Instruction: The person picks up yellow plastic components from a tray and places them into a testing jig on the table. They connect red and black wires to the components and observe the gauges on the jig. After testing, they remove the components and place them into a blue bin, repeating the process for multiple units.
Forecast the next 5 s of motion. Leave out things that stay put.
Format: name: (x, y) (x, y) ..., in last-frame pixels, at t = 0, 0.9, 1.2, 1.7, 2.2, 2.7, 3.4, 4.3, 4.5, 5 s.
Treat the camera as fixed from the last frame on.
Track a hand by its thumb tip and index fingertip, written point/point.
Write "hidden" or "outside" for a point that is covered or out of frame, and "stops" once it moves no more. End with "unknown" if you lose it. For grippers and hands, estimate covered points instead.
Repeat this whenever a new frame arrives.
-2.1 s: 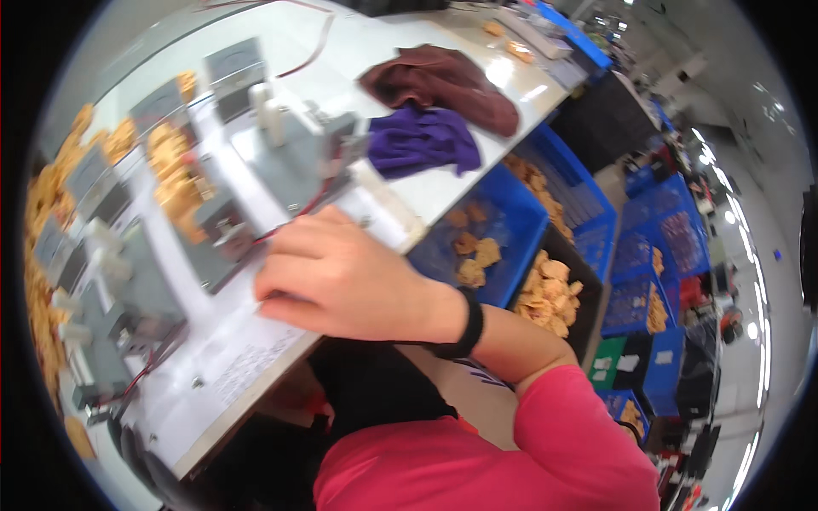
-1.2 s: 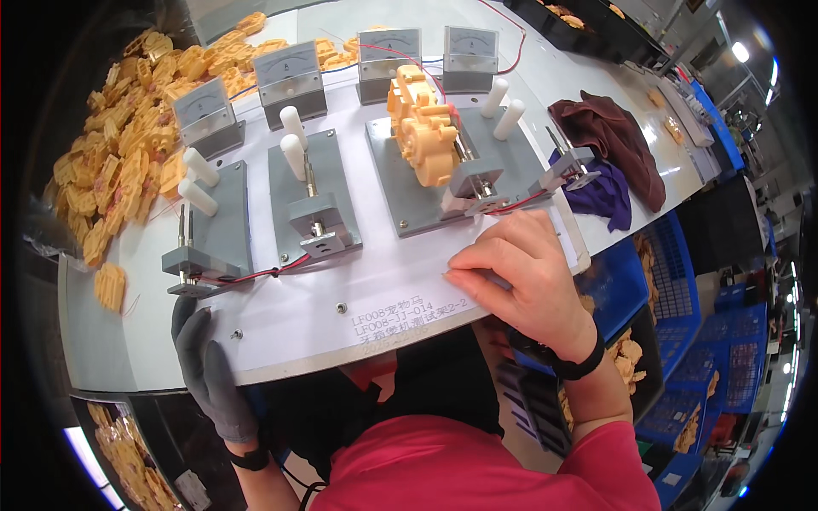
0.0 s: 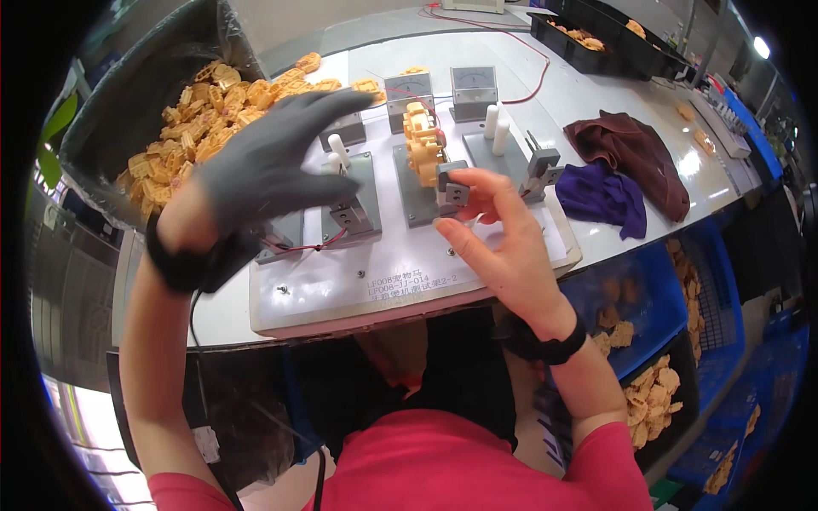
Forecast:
yellow plastic gearbox: (423, 143) (586, 316) (648, 393) hidden hidden hidden hidden hidden hidden hidden
yellow plastic gearbox: hidden (196, 201) (196, 201) (221, 196) (185, 233) (214, 232) (220, 223) (227, 177) (249, 194) (253, 199)
left hand: (331, 179)/(362, 99) (467, 400)/(508, 327) (200, 217)/(191, 193) (222, 190)/(203, 177) (163, 245)/(193, 229) (182, 239)/(219, 225) (224, 252)/(225, 222) (241, 207)/(229, 156) (260, 239)/(263, 177) (199, 280)/(179, 247)
right hand: (444, 229)/(460, 176) (557, 336)/(595, 288) (644, 375)/(653, 369) (607, 313)/(602, 300) (280, 287)/(274, 230) (272, 302)/(263, 256) (275, 303)/(263, 256) (268, 307)/(257, 257) (267, 310)/(255, 258) (276, 304)/(255, 284)

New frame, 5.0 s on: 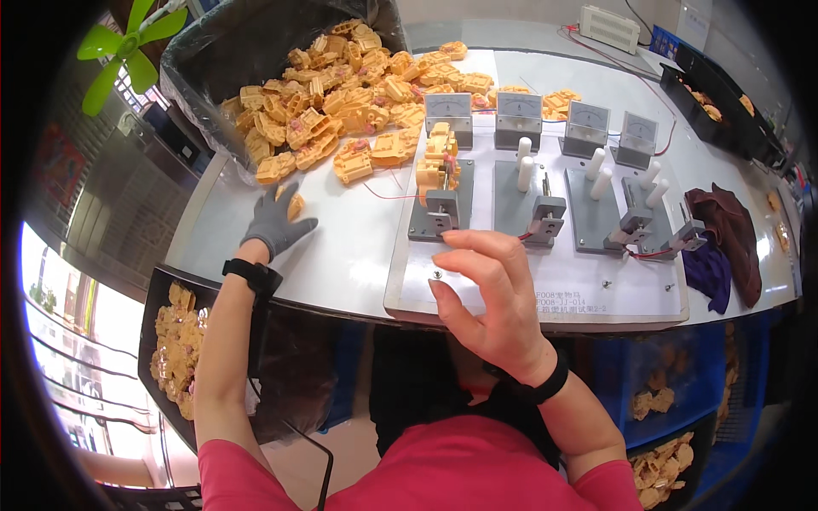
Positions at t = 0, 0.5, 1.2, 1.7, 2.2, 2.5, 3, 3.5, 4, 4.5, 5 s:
yellow plastic gearbox: (290, 204) (308, 218) (342, 166) (345, 167) (397, 194) (399, 183) (445, 126) (530, 155) (527, 165) stops
yellow plastic gearbox: (394, 148) (394, 148) (394, 148) (394, 148) (394, 148) (394, 148) (394, 148) (394, 148) (394, 148) (405, 146) (387, 180)
left hand: (306, 226)/(293, 186) (324, 234)/(304, 203) (382, 206)/(339, 134) (276, 148)/(354, 118) (393, 253)/(381, 152) (371, 163)/(390, 148) (427, 148)/(449, 102) (564, 155)/(541, 120) (385, 115)/(371, 99) (406, 172)/(397, 137) (385, 197)/(376, 171)
right hand: (440, 284)/(443, 258) (604, 265)/(613, 236) (562, 245)/(567, 211) (551, 254)/(565, 212) (539, 264)/(558, 205) (536, 268)/(556, 208) (534, 274)/(548, 233) (532, 280)/(548, 236) (558, 260)/(580, 227) (556, 270)/(572, 244) (551, 268)/(565, 243)

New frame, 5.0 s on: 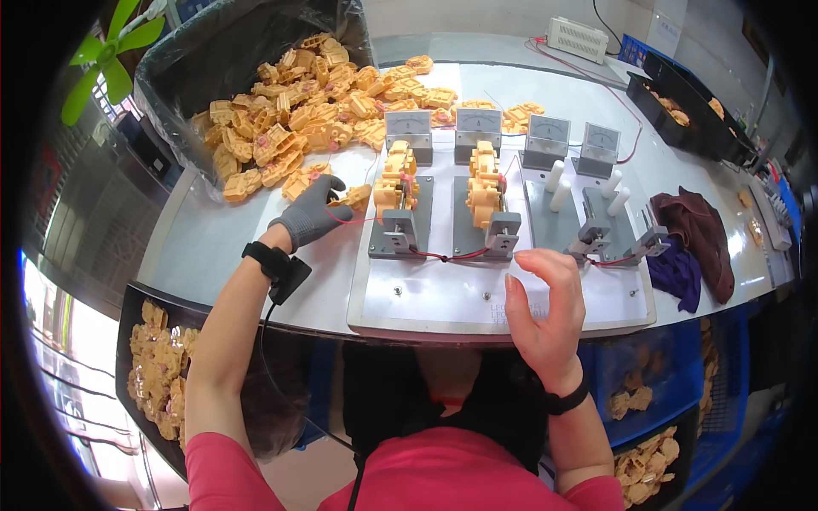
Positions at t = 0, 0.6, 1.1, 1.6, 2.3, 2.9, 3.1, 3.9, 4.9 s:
yellow plastic gearbox: (350, 197) (298, 205) (314, 158) (419, 98) (452, 101) (526, 125) (559, 146) (569, 175) (569, 191)
left hand: (349, 214)/(340, 188) (301, 205)/(300, 186) (308, 172)/(313, 107) (391, 79)/(411, 74) (437, 75)/(451, 82) (531, 122)/(524, 91) (561, 162)/(562, 111) (553, 232)/(573, 186) (345, 289)/(356, 265)
right hand: (511, 281)/(524, 257) (514, 281)/(524, 257) (587, 252)/(606, 225) (584, 249)/(596, 227) (579, 252)/(593, 233) (577, 248)/(590, 232) (581, 248)/(588, 239) (589, 246)/(593, 238) (574, 310)/(577, 301)

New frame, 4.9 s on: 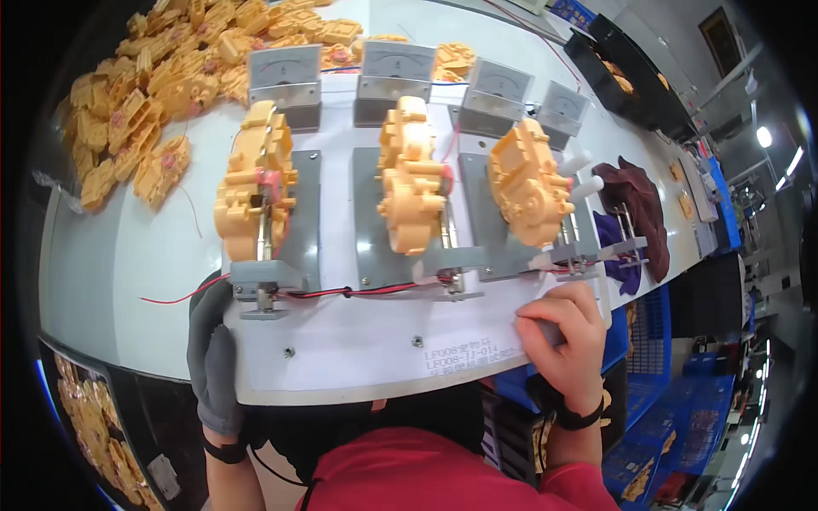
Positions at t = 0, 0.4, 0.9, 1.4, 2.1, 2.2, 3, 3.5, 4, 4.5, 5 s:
left hand: (219, 333)/(226, 285) (209, 321)/(217, 277) (186, 302)/(192, 253) (187, 289)/(190, 234) (197, 314)/(194, 251) (202, 320)/(196, 252) (208, 326)/(191, 274) (208, 338)/(191, 274) (208, 311)/(214, 272) (222, 323)/(224, 282) (280, 363)/(271, 332)
right hand: (517, 320)/(523, 312) (525, 321)/(524, 308) (513, 315)/(520, 311) (509, 301)/(518, 303) (442, 323)/(466, 311) (430, 324)/(454, 311) (405, 338)/(418, 339) (400, 327)/(420, 325) (428, 332)/(435, 325) (432, 327)/(436, 322) (429, 323)/(437, 320)

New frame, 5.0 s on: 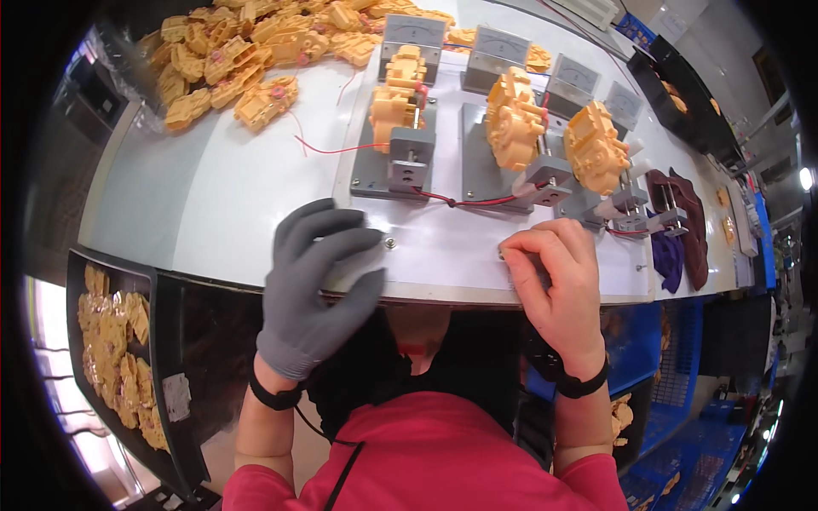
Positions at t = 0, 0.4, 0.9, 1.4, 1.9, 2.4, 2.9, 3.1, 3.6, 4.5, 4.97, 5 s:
left hand: (365, 272)/(368, 237) (373, 248)/(370, 235) stops
right hand: (509, 255)/(517, 251) (503, 259)/(514, 250) (504, 255)/(514, 254) (505, 257)/(513, 250) (503, 255)/(513, 253) (505, 256)/(511, 250) (504, 259)/(511, 253) (502, 259)/(510, 252) (503, 257)/(510, 252) (503, 260)/(513, 253) (604, 252)/(605, 241) (616, 252)/(616, 241)

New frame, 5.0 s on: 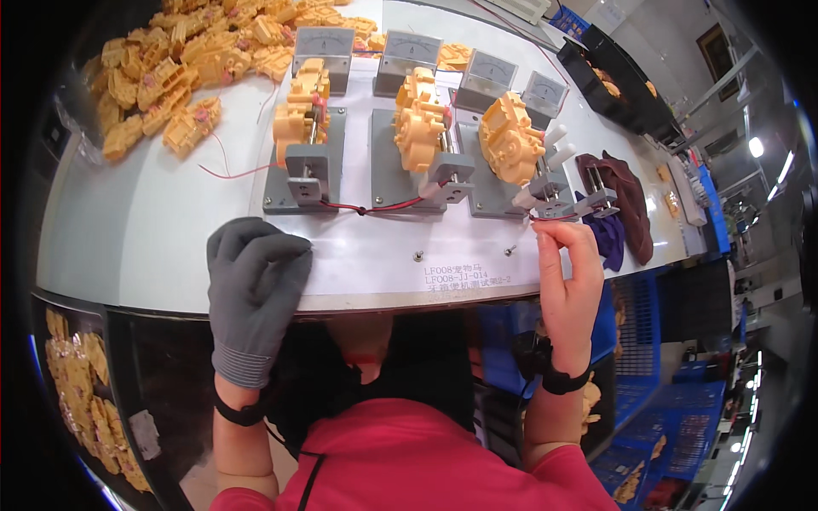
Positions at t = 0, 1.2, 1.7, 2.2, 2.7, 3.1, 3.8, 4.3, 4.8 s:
yellow plastic gearbox: (302, 111) (302, 111) (302, 111) (302, 111) (302, 111) (302, 111) (302, 111) (302, 111) outside
left hand: (299, 263)/(295, 248) (250, 248)/(253, 231) (249, 242)/(250, 229) (285, 263)/(280, 250) (292, 269)/(288, 257) (290, 271)/(286, 259) (276, 250)/(274, 225) (285, 76)/(307, 65) outside
right hand: (543, 240)/(542, 229) (505, 247)/(517, 241) (511, 246)/(518, 242) (518, 250)/(520, 249) unknown

